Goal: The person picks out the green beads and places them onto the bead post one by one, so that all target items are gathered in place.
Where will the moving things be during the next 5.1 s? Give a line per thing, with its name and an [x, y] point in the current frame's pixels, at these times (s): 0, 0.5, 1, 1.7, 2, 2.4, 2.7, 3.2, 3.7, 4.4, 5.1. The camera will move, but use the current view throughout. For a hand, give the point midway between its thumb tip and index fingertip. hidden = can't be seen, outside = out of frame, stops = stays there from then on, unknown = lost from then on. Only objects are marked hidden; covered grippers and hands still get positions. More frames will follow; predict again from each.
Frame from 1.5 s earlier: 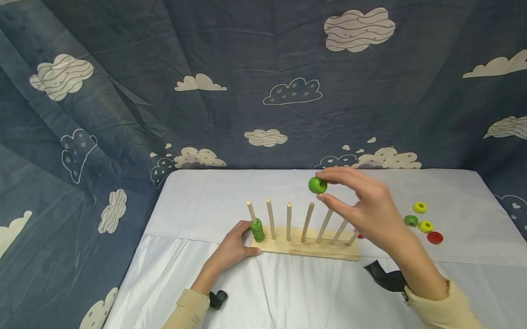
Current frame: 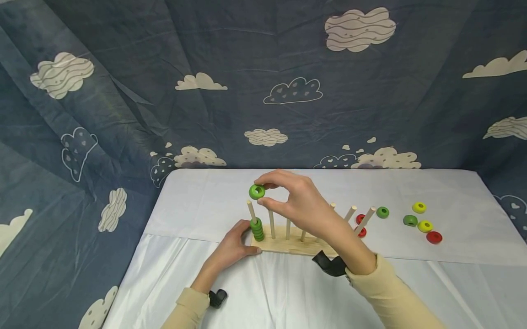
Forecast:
green wooden bead: [257, 192] [248, 199] [249, 201] [255, 220] stops
right hand: [265, 194] [256, 201] [257, 204] [258, 201] [261, 198] [268, 218] [276, 231] [294, 245] [319, 250] [361, 251] [408, 231]

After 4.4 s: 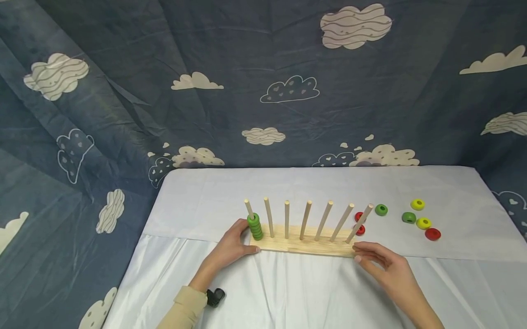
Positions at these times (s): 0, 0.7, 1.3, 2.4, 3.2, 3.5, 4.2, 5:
green wooden bead: [408, 218] [408, 218] [407, 215] [390, 217] [392, 223] [390, 222] [392, 211] [390, 196]
right hand: [360, 249] [407, 228] [412, 217] [396, 218] [397, 222] [395, 220] [395, 209] [392, 197]

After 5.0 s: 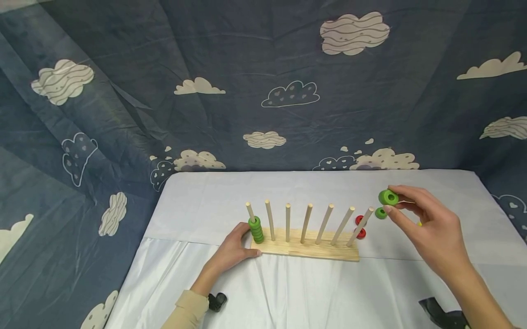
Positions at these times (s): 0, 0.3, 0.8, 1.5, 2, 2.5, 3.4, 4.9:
green wooden bead: [389, 197] [382, 193] [366, 189] [341, 184] [324, 183] [300, 184] [268, 192] [248, 205]
right hand: [392, 199] [387, 195] [371, 192] [348, 190] [332, 187] [309, 188] [276, 194] [256, 208]

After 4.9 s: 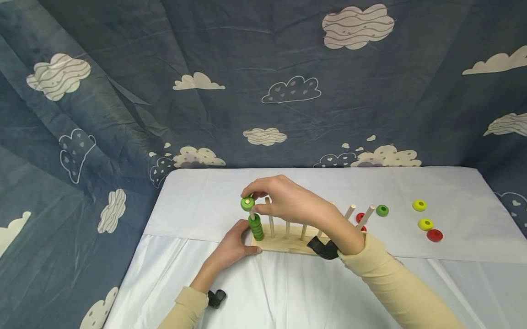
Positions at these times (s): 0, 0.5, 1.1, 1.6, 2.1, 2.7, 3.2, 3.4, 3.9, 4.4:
green wooden bead: [248, 203] [253, 216] stops
right hand: [256, 206] [258, 200] [270, 214] [289, 240] [311, 253] [342, 253] [374, 246] [383, 242] [390, 223] [389, 209]

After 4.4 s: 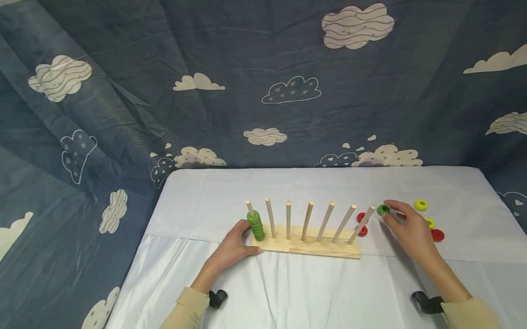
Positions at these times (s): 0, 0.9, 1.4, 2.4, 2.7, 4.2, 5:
green wooden bead: [384, 210] [384, 210] [388, 216] [396, 211] [396, 208] [376, 182] [346, 179]
right hand: [389, 209] [387, 209] [391, 214] [400, 211] [399, 207] [382, 184] [354, 185]

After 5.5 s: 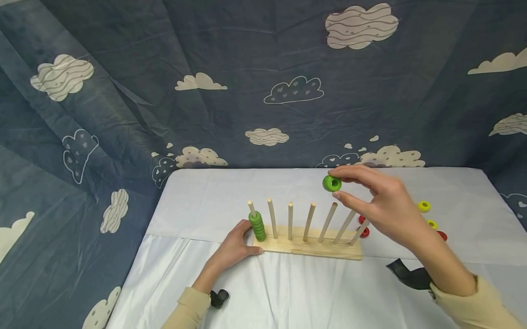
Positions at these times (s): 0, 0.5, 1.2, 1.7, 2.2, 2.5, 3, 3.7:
green wooden bead: [332, 183] [315, 182] [283, 184] [263, 190] [251, 195] [250, 198] [250, 203] [253, 212]
right hand: [340, 189] [324, 187] [291, 188] [272, 194] [260, 198] [258, 201] [258, 206] [259, 199]

